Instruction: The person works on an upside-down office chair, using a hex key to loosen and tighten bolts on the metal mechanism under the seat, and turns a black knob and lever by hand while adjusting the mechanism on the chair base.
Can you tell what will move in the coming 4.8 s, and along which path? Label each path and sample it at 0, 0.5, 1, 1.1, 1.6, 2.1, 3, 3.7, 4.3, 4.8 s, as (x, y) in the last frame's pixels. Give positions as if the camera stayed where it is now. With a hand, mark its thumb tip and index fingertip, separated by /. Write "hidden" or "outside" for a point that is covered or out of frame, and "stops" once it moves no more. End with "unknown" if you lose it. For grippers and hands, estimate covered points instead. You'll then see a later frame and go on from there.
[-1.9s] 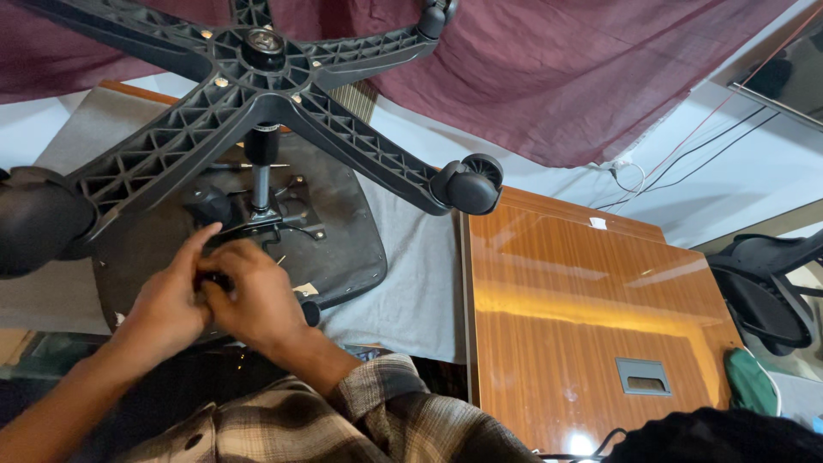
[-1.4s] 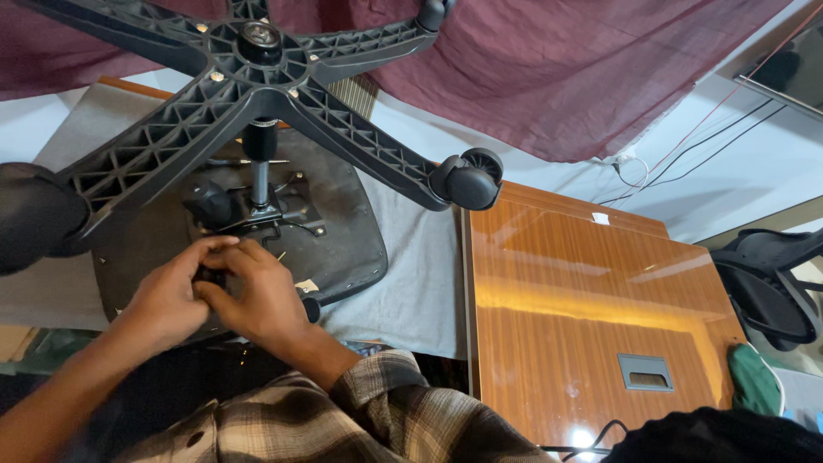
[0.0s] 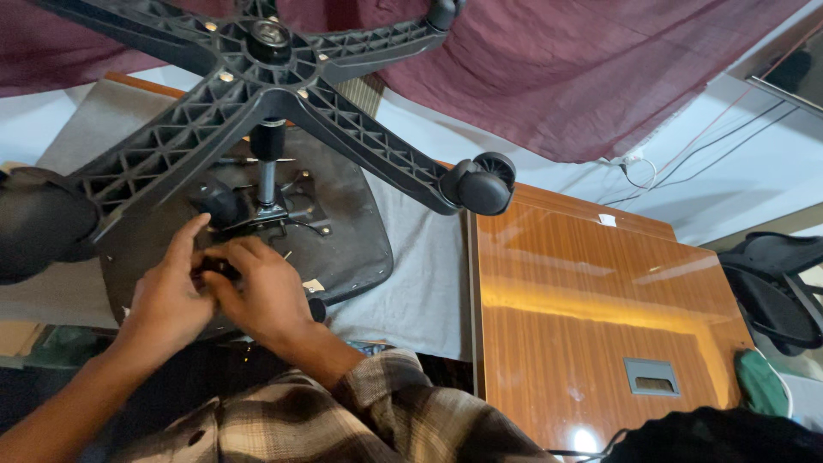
black-handled screwdriver: (216, 268) (218, 274) (222, 266) (229, 266) (229, 270) (238, 269) stops
left hand: (214, 284)/(204, 218) (217, 288)/(210, 222) (224, 287)/(214, 218) (228, 291)/(214, 225) (224, 288)/(223, 239) (234, 284)/(215, 226) (224, 283)/(223, 241) (242, 282)/(238, 226) (219, 281)/(216, 233) (227, 281)/(236, 224)
right hand: (203, 277)/(208, 257) (204, 276)/(206, 261) (207, 266)/(211, 246) (212, 275)/(233, 259) (210, 276)/(235, 262) (221, 274)/(237, 257) (219, 283)/(245, 268) (227, 269)/(237, 253) (219, 275)/(244, 257) (223, 269)/(230, 251)

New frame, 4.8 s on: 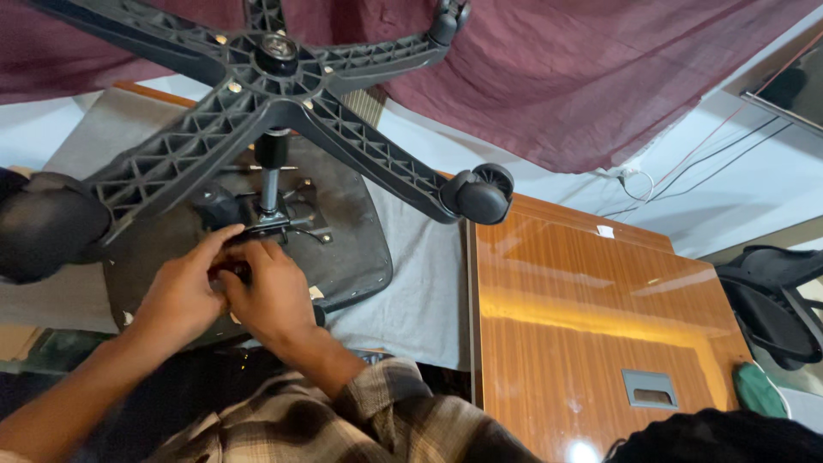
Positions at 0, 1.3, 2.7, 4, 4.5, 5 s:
black-handled screwdriver: (237, 271) (228, 287) (238, 287) (224, 289) (228, 301) (227, 291)
left hand: (228, 286)/(239, 230) (238, 309)/(233, 263) (231, 298)/(219, 239) (224, 296)/(217, 232) (233, 315)/(230, 262) (233, 301)/(216, 233)
right hand: (225, 274)/(232, 257) (213, 292)/(219, 273) (216, 292)/(232, 276) (217, 294)/(217, 273) (222, 305)/(217, 285) (231, 288)/(220, 270)

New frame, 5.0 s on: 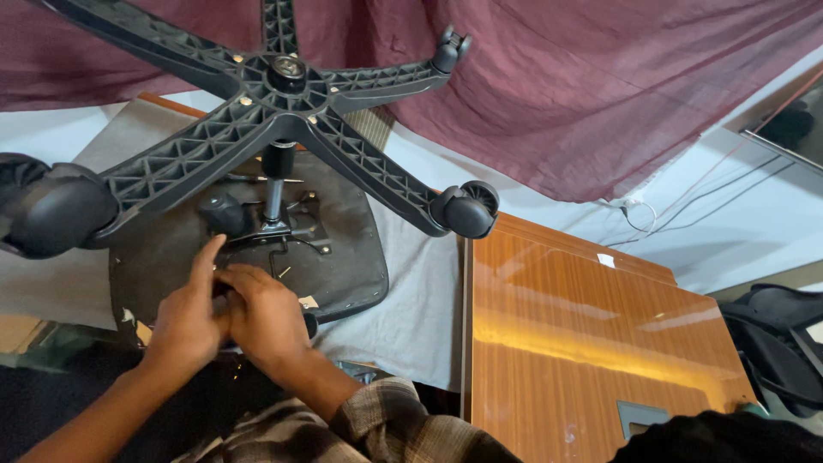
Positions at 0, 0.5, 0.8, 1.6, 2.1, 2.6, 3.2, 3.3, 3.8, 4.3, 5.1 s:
black-handled screwdriver: (224, 295) (225, 299) (233, 285) (221, 289) (222, 281) (241, 283) (226, 286) (227, 283) (239, 283) (226, 279) (224, 276)
left hand: (229, 305)/(218, 239) (224, 306)/(219, 237) (225, 301)/(217, 255) (223, 305)/(222, 245) (222, 295)/(222, 239) (227, 299)/(237, 259) (214, 303)/(227, 258) (215, 298)/(228, 248) (228, 300)/(235, 255) (217, 297)/(219, 241) (221, 290)/(227, 239)
right hand: (227, 291)/(218, 273) (227, 301)/(218, 281) (220, 295)/(239, 276) (220, 290)/(216, 274) (225, 280)/(219, 263) (228, 284)/(241, 275) (212, 291)/(228, 277) (218, 283)/(223, 263) (230, 287)/(242, 271) (210, 284)/(224, 268) (210, 278)/(229, 270)

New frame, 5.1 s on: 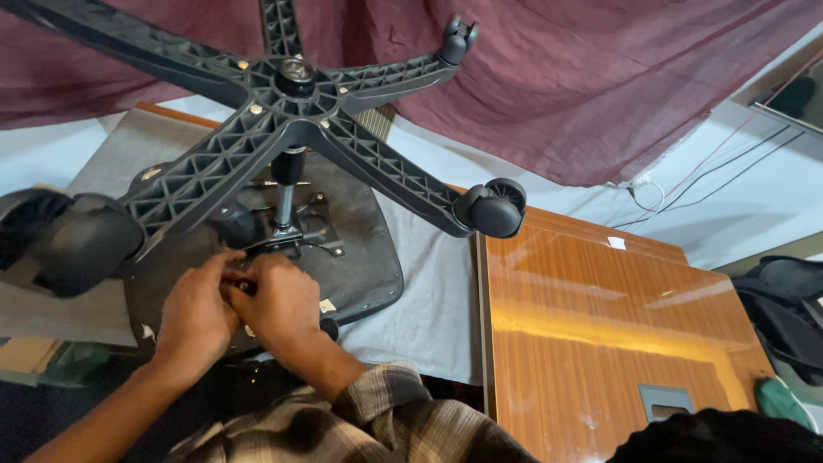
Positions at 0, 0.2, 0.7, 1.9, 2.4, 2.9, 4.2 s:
left hand: (240, 300)/(242, 248) (233, 301)/(221, 236) (233, 305)/(249, 267) (230, 299)/(233, 248) (251, 307)/(256, 257) (243, 309)/(253, 244) (254, 299)/(247, 255)
right hand: (229, 289)/(247, 279) (228, 288)/(228, 269) (226, 293)/(239, 278) (222, 294)/(228, 269) (239, 295)/(249, 278) (246, 289)/(241, 274) (248, 291)/(250, 280)

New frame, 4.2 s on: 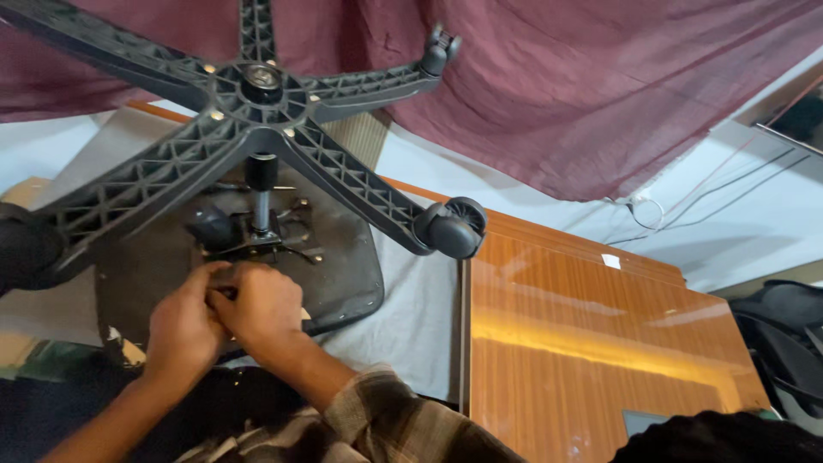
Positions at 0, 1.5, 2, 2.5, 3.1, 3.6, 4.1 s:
black-handled screwdriver: (225, 293) (211, 293) (216, 298) (214, 306) (212, 304) (224, 315) (209, 303)
left hand: (223, 304)/(218, 260) (210, 307)/(213, 278) (213, 302)/(221, 273) (211, 323)/(230, 270) (206, 313)/(221, 278) (228, 332)/(234, 288) (205, 312)/(197, 240)
right hand: (212, 298)/(216, 286) (205, 300)/(223, 292) (209, 305)/(232, 298) (196, 316)/(202, 298) (195, 309)/(205, 291) (204, 329)/(214, 306) (193, 306)/(190, 290)

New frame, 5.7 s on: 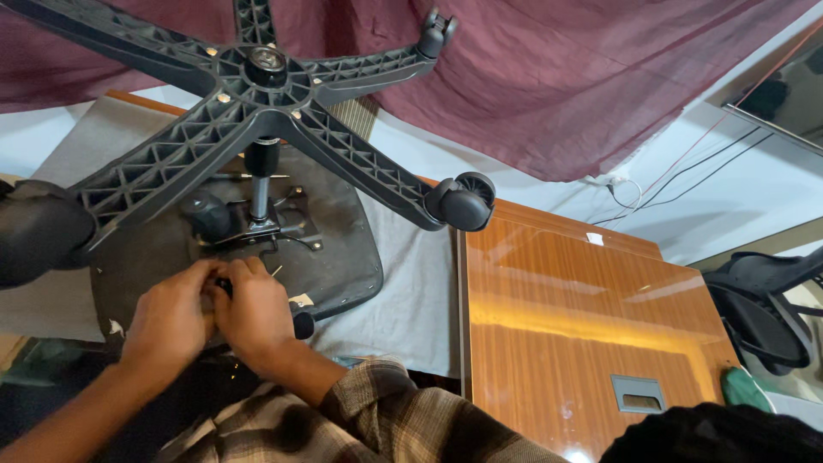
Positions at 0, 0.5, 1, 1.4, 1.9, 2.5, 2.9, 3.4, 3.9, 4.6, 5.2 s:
black-handled screwdriver: (221, 286) (221, 285) (222, 278) (255, 272) (270, 274) (189, 304) (101, 345) (55, 347) (59, 342) (68, 340) (73, 327)
black five-spoke chair base with casters: (265, 77) (265, 77) (265, 77) (265, 77) (269, 77) (281, 102) stops
small metal screw: (276, 270) (276, 270) (276, 270) hidden hidden hidden (270, 271) (281, 249) (156, 336) (151, 348) (153, 348)
left hand: (219, 302)/(221, 269) (217, 302)/(222, 276) (223, 301)/(227, 264) (174, 301)/(101, 255) (22, 225)/(8, 211) (219, 313)/(198, 293) (138, 338)/(116, 329) (94, 343)/(72, 337) (87, 341)/(70, 326) (92, 339)/(73, 324) (94, 327)/(78, 311)
right hand: (217, 287)/(224, 274) (223, 290)/(227, 278) (221, 284)/(234, 269) (250, 271)/(256, 252) (270, 277)/(275, 250) (240, 265)/(241, 261) (273, 276)/(269, 264) (281, 251)/(279, 250) (159, 339)/(157, 336) (150, 347)/(146, 346) (155, 354)/(150, 345)

